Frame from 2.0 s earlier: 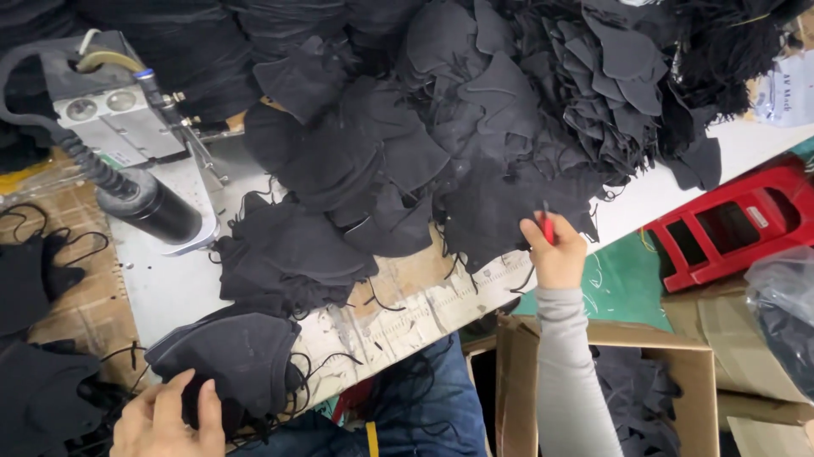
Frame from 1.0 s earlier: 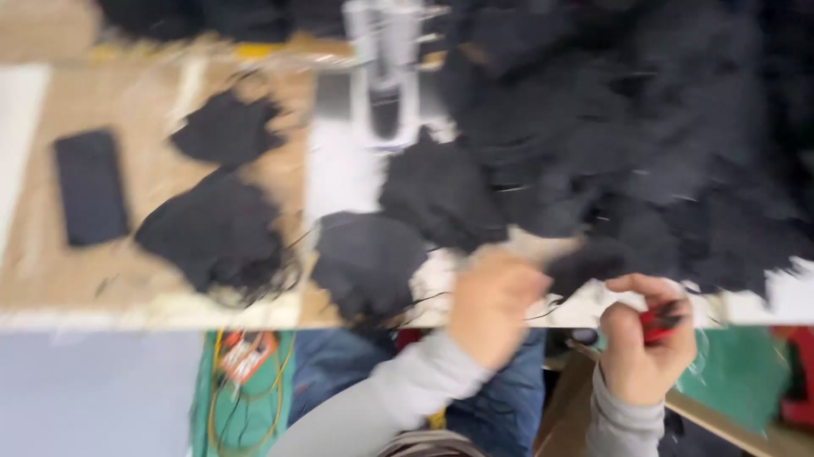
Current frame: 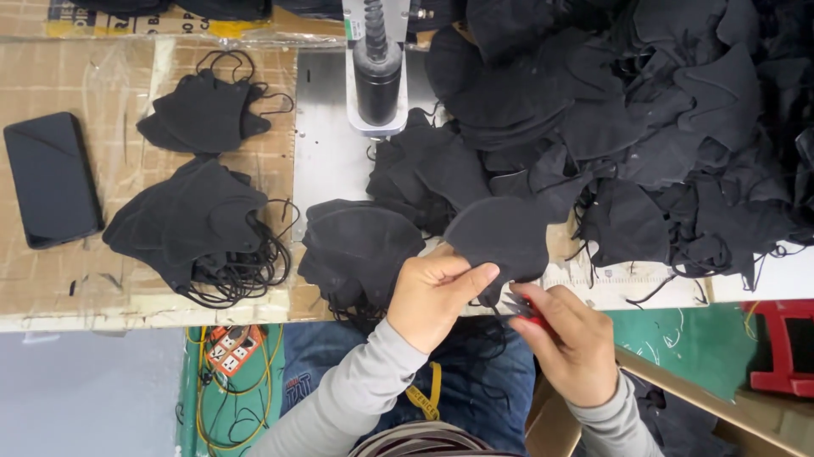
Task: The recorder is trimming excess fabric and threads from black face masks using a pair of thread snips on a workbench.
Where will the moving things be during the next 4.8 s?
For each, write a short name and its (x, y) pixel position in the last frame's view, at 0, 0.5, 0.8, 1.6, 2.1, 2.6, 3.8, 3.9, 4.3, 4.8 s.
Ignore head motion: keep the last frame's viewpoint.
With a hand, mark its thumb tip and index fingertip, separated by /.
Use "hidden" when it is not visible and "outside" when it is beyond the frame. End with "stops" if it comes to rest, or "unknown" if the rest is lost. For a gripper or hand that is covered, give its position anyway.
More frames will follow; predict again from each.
red thread snips: (528, 312) (505, 324) (560, 324) (531, 327) (689, 260) (649, 285) (521, 319) (537, 333) (542, 312) (553, 322)
black face mask: (499, 241) (504, 257) (479, 257) (466, 263) (370, 246) (363, 252) stops
black face mask with ear loop: (626, 222) (626, 222) (626, 222) (626, 222) (641, 224) (563, 262) (277, 186) stops
black face mask: hidden hidden hidden hidden hidden hidden (524, 251) (510, 246) (483, 240) (477, 260)
left hand: (490, 273)/(480, 286) (494, 287)/(500, 274) (474, 273)/(480, 244) (460, 277)/(465, 258) (360, 262)/(321, 245) (517, 270)/(512, 258) (496, 274)/(496, 270) (483, 265)/(489, 247) (459, 251)/(467, 221) (440, 271)/(444, 240)
right hand: (516, 323)/(519, 287) (506, 343)/(511, 310) (544, 333)/(551, 296) (517, 344)/(527, 312) (654, 253)/(673, 252) (611, 278)/(606, 260) (517, 336)/(523, 303) (535, 340)/(538, 309) (533, 326)/(540, 288) (550, 330)/(550, 303)

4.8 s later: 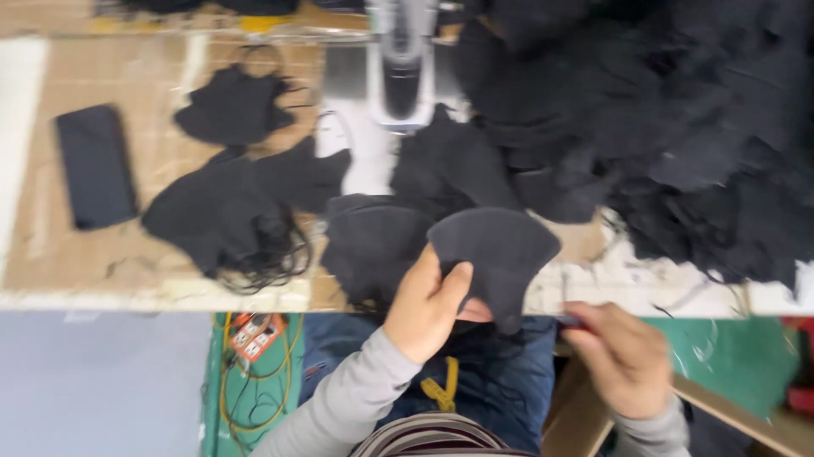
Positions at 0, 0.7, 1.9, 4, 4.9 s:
red thread snips: (572, 322) (578, 240) (574, 240) (574, 240) (654, 294)
black face mask: (496, 258) (411, 250) hidden hidden hidden
stack of black masks: (373, 254) (400, 261) (442, 248) outside hidden
left hand: (459, 266)/(463, 237) (396, 251)/(392, 192) (409, 271)/(398, 182) (144, 23)/(117, 18) (420, 234)/(419, 224)
right hand: (569, 332)/(570, 305) (567, 261)/(582, 238) (435, 274)/(433, 215) unknown

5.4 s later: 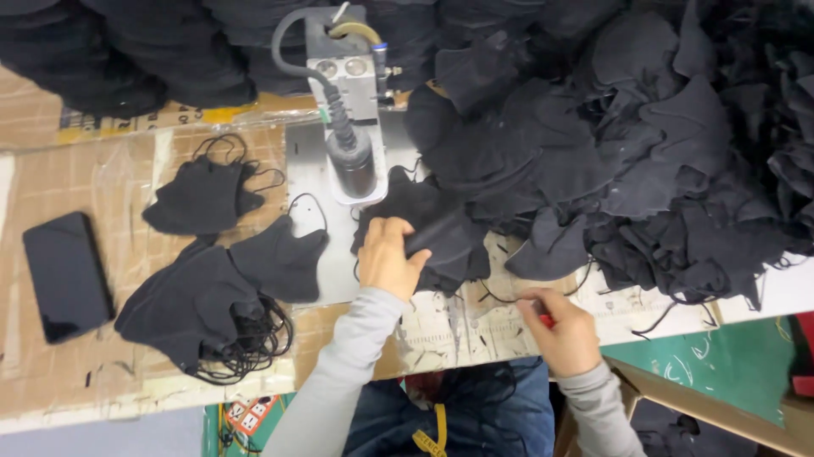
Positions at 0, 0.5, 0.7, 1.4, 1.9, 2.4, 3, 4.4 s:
red thread snips: (544, 317) (556, 313) (528, 351) (610, 432) (560, 351) (568, 307) (510, 401) (498, 414)
black face mask: (430, 226) (414, 277) (450, 320) (450, 321) (506, 295) (442, 258) (494, 287) (488, 294)
left hand: (425, 256)/(403, 228) (396, 305)/(378, 237) (420, 340)/(433, 270) (395, 337)/(402, 321) (423, 322)/(430, 291) (426, 303)/(421, 306) (477, 329)/(481, 313) (474, 340)/(478, 325)
right hand: (523, 304)/(527, 294) (523, 290)/(519, 282) (492, 326)/(494, 280) (529, 394)/(523, 377) (508, 312)/(506, 301) (532, 301)/(530, 285) (508, 384)/(512, 345) (495, 396)/(506, 354)

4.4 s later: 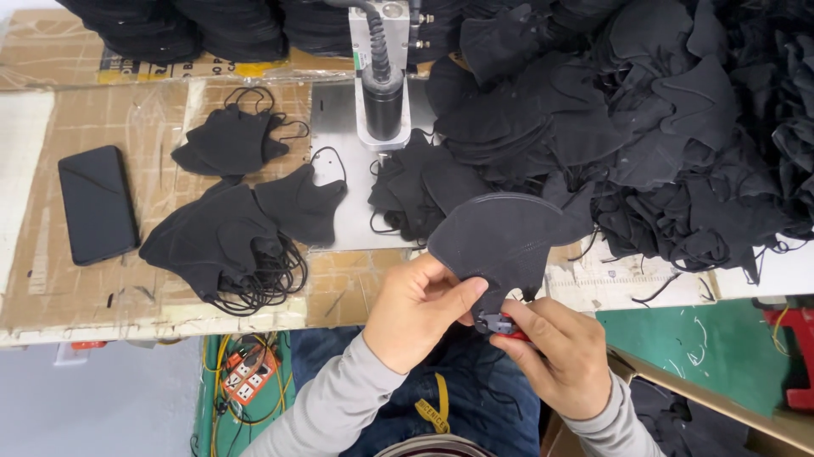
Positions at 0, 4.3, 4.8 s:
red thread snips: (502, 326) hidden (568, 273)
black face mask: (496, 244) (370, 271) (370, 271)

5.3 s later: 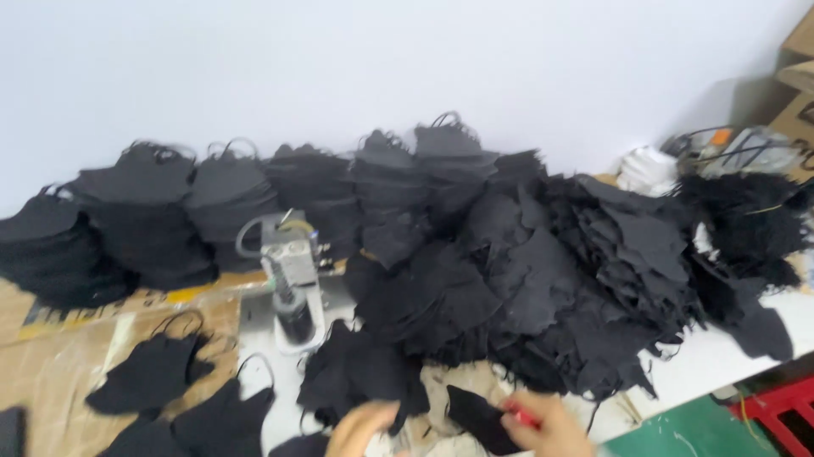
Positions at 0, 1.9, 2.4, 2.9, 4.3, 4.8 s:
red thread snips: (521, 415) (493, 330) (528, 414) (532, 446) (470, 370) (496, 356)
bunch of black masks: (445, 340) (453, 350) (476, 381) (446, 401) (432, 394) (444, 408)
black mask with white lining: hidden hidden hidden hidden (429, 378) (527, 345)
right hand: (508, 422)/(506, 408) (471, 329)/(486, 337) (500, 409)/(505, 421) outside/(511, 454) (459, 374)/(464, 349) (537, 318)/(524, 316)

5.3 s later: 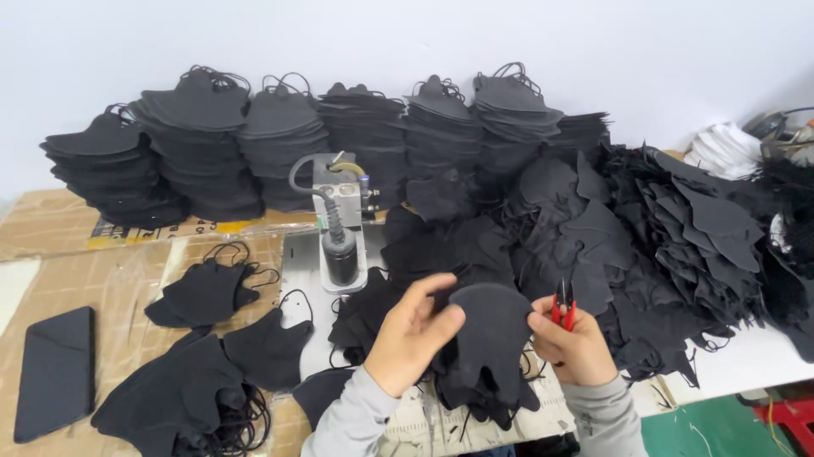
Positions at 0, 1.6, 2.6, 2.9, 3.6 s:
red thread snips: (563, 308) hidden (553, 370) (556, 368) (497, 401)
black mask with white lining: (490, 330) (450, 345) (470, 396) stops
left hand: (449, 314)/(451, 283) (431, 336)/(429, 331) (415, 369)/(422, 369) (415, 371)/(422, 369) (445, 394)/(449, 389)

